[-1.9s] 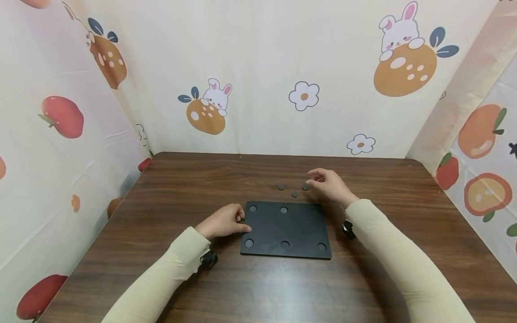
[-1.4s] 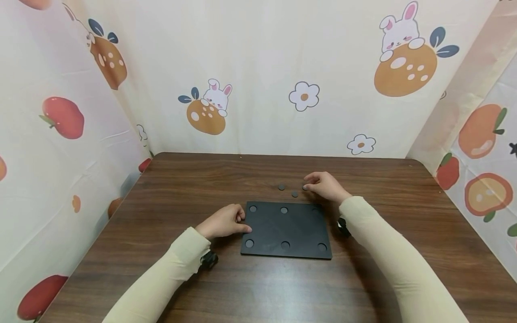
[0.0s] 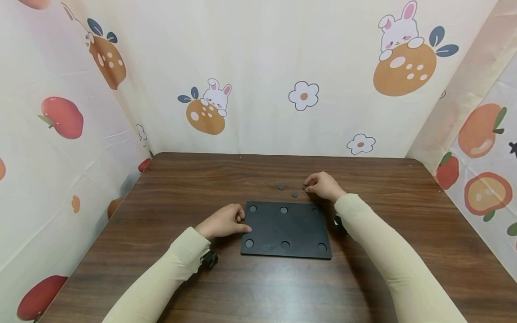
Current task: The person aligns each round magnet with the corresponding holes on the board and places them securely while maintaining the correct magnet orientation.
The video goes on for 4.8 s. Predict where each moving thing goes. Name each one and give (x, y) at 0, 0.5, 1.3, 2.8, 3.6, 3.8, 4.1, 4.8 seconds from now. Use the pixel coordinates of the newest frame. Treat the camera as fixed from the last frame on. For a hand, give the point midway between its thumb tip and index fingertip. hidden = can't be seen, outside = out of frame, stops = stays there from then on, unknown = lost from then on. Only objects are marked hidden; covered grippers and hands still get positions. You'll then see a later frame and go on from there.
round dark gray magnet: (306, 187) (307, 187) (309, 187) (295, 214) (286, 236) (285, 240) (285, 241) (284, 244)
right hand: (307, 188) (307, 188) (310, 187) (296, 218) (287, 240) (286, 244) unknown

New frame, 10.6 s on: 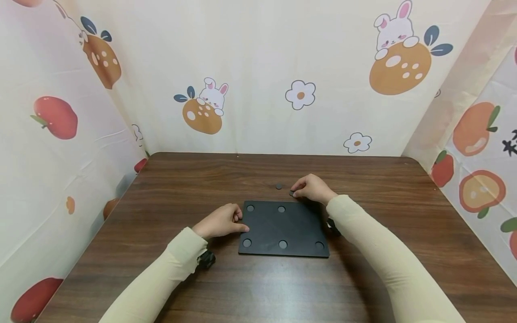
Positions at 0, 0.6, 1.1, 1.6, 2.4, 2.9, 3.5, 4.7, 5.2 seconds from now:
round dark gray magnet: (292, 193) (292, 193) (296, 190) (300, 191) (306, 197) (309, 203) (312, 208) stops
right hand: (293, 194) (294, 193) (297, 190) (303, 193) (309, 200) (310, 204) (314, 210) (314, 211) (311, 204)

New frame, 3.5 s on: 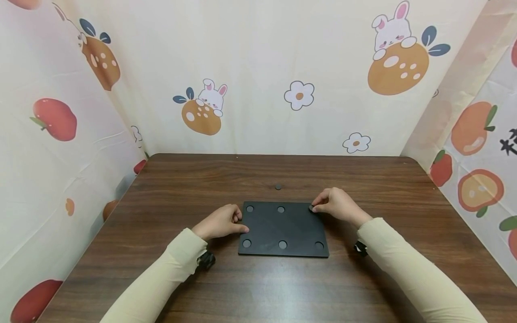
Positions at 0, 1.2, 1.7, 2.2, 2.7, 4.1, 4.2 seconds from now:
right hand: (314, 210) (314, 211) (310, 204) (303, 193) (292, 185) (281, 179) (280, 179)

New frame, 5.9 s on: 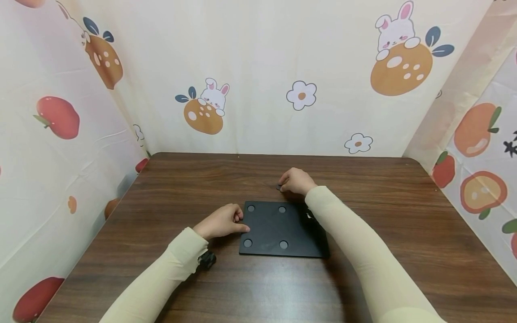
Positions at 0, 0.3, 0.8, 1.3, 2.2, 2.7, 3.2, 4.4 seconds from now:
round dark gray magnet: (279, 187) (279, 187) (280, 188) (280, 187) (290, 189) (298, 194) (307, 206) (317, 229)
right hand: (280, 188) (280, 188) (280, 189) (280, 187) (292, 190) (300, 197) (308, 209) (319, 233)

